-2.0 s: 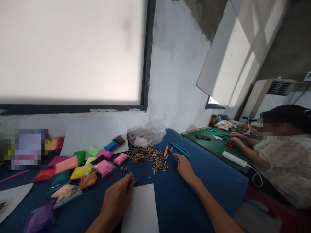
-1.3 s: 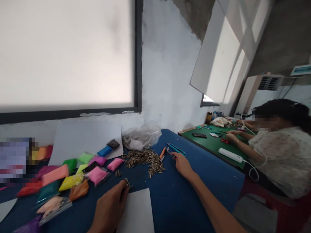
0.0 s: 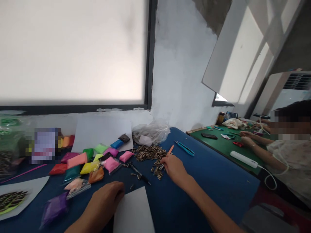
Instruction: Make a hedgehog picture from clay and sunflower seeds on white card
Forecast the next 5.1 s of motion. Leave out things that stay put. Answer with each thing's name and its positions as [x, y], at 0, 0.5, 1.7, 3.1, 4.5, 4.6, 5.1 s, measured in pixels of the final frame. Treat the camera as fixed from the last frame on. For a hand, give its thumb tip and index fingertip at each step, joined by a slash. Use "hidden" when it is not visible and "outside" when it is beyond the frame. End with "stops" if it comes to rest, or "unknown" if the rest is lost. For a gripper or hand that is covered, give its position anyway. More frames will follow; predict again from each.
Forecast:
white card sheet: [133, 211] [133, 211] [133, 211] [133, 211] [93, 224] [87, 230] [95, 232]
utility knife: [140, 173] [140, 173] [135, 174] [147, 167] [130, 163] [128, 166] [124, 177]
left hand: [119, 191]/[121, 199] [130, 186]/[133, 188] [117, 205]/[121, 205] [78, 212]/[74, 223] [98, 182]/[97, 183] [101, 184]/[100, 185] [109, 194]/[112, 179]
right hand: [164, 164]/[159, 165] [162, 163]/[159, 166] [136, 176]/[135, 175] [128, 185]/[129, 191] [140, 180]/[124, 171] [137, 181]/[123, 179] [140, 183]/[130, 176]

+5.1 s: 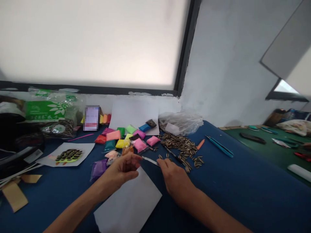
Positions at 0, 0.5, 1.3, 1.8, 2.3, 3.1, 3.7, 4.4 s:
white card sheet: [129, 204] [138, 200] [142, 203] [142, 205] [142, 205] [140, 206] [144, 209] [136, 199]
utility knife: [155, 162] [149, 166] stops
left hand: [140, 174]/[142, 160] [147, 179]/[146, 177] [146, 181]/[140, 190] [146, 183]/[142, 190] [148, 181]/[143, 192] [145, 178]/[136, 190] [147, 185]/[141, 192] [142, 175]/[133, 183]
right hand: [168, 172]/[157, 162] [150, 172]/[156, 184] [151, 176]/[157, 185] [151, 179]/[155, 186] [151, 178]/[156, 184] [150, 177]/[151, 183] [149, 177]/[153, 184] [150, 172]/[154, 180]

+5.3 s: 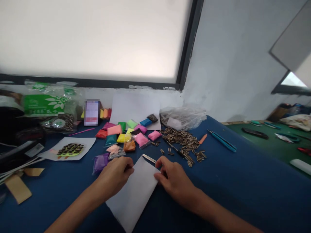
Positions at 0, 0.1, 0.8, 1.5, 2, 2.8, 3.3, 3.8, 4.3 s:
white card sheet: [135, 193] [133, 194] [130, 194] [129, 190] [130, 191] [136, 196] [139, 193] [142, 189] [139, 193]
left hand: [130, 168]/[129, 173] [130, 169]/[128, 174] [126, 170]/[126, 175] [127, 170]/[126, 174] [126, 168]/[131, 162] [144, 186]/[149, 166] [146, 206]/[151, 167] [147, 223]/[149, 163] outside/[149, 171]
right hand: [157, 174]/[155, 170] [157, 172]/[155, 170] [133, 217]/[136, 184] [124, 223]/[134, 176] [124, 232]/[133, 181] [142, 204]/[148, 169] [142, 208]/[142, 184] [151, 195]/[148, 176] [154, 196]/[149, 174]

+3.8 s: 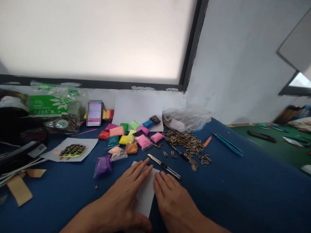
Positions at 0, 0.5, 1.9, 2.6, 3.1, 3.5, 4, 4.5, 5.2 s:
white card sheet: [144, 194] [142, 198] [134, 198] [147, 185] [133, 176] [127, 188] [132, 204] [128, 195] [132, 189]
purple clay bag: [103, 165] [103, 165] [103, 165] [103, 165] [99, 161] [96, 158] [96, 162] stops
left hand: [149, 232]/[152, 167] outside/[152, 175] [128, 176]/[126, 179] [138, 171]/[133, 177] [121, 163]/[121, 164] [120, 162]/[127, 163] [136, 173]/[138, 170] [128, 167]/[127, 172] [139, 170]/[144, 164]
right hand: [154, 201]/[151, 181] [157, 202]/[152, 177] [154, 200]/[148, 179] [161, 166]/[161, 175] [169, 168]/[166, 166] [172, 167]/[170, 167] [174, 169]/[170, 170] [173, 167]/[169, 167] [174, 167]/[171, 167]

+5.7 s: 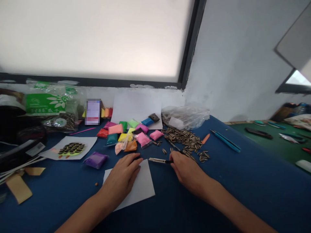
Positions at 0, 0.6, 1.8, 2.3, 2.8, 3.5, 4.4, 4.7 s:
white card sheet: [132, 185] [132, 185] [127, 187] [125, 181] [124, 180] [126, 177] [122, 176] [122, 175]
utility knife: [163, 161] [162, 164] [162, 174] [159, 176] [158, 174] [162, 176] stops
left hand: [138, 166]/[144, 160] [139, 166]/[144, 164] [140, 162]/[151, 162] [139, 163]/[149, 158] [137, 161]/[147, 156] [137, 174]/[147, 163] [140, 183]/[152, 171] [141, 181]/[151, 171]
right hand: [174, 164]/[170, 164] [173, 166]/[170, 167] [172, 174]/[164, 174] [170, 173]/[162, 176] [171, 173]/[161, 174] [171, 169]/[165, 173] [171, 169]/[166, 174] [172, 170]/[167, 175]

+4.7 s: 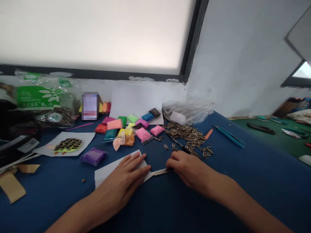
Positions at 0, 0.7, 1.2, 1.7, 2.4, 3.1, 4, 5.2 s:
utility knife: [164, 171] [166, 169] [164, 168] [163, 168] [163, 169] [162, 170] [160, 172] [158, 176]
right hand: [175, 167]/[170, 172] [178, 168]/[170, 171] [174, 166]/[167, 170] [170, 168]/[162, 166] [169, 168]/[164, 169] [168, 170]/[162, 171] [167, 170]/[161, 173] [164, 174]/[158, 177]

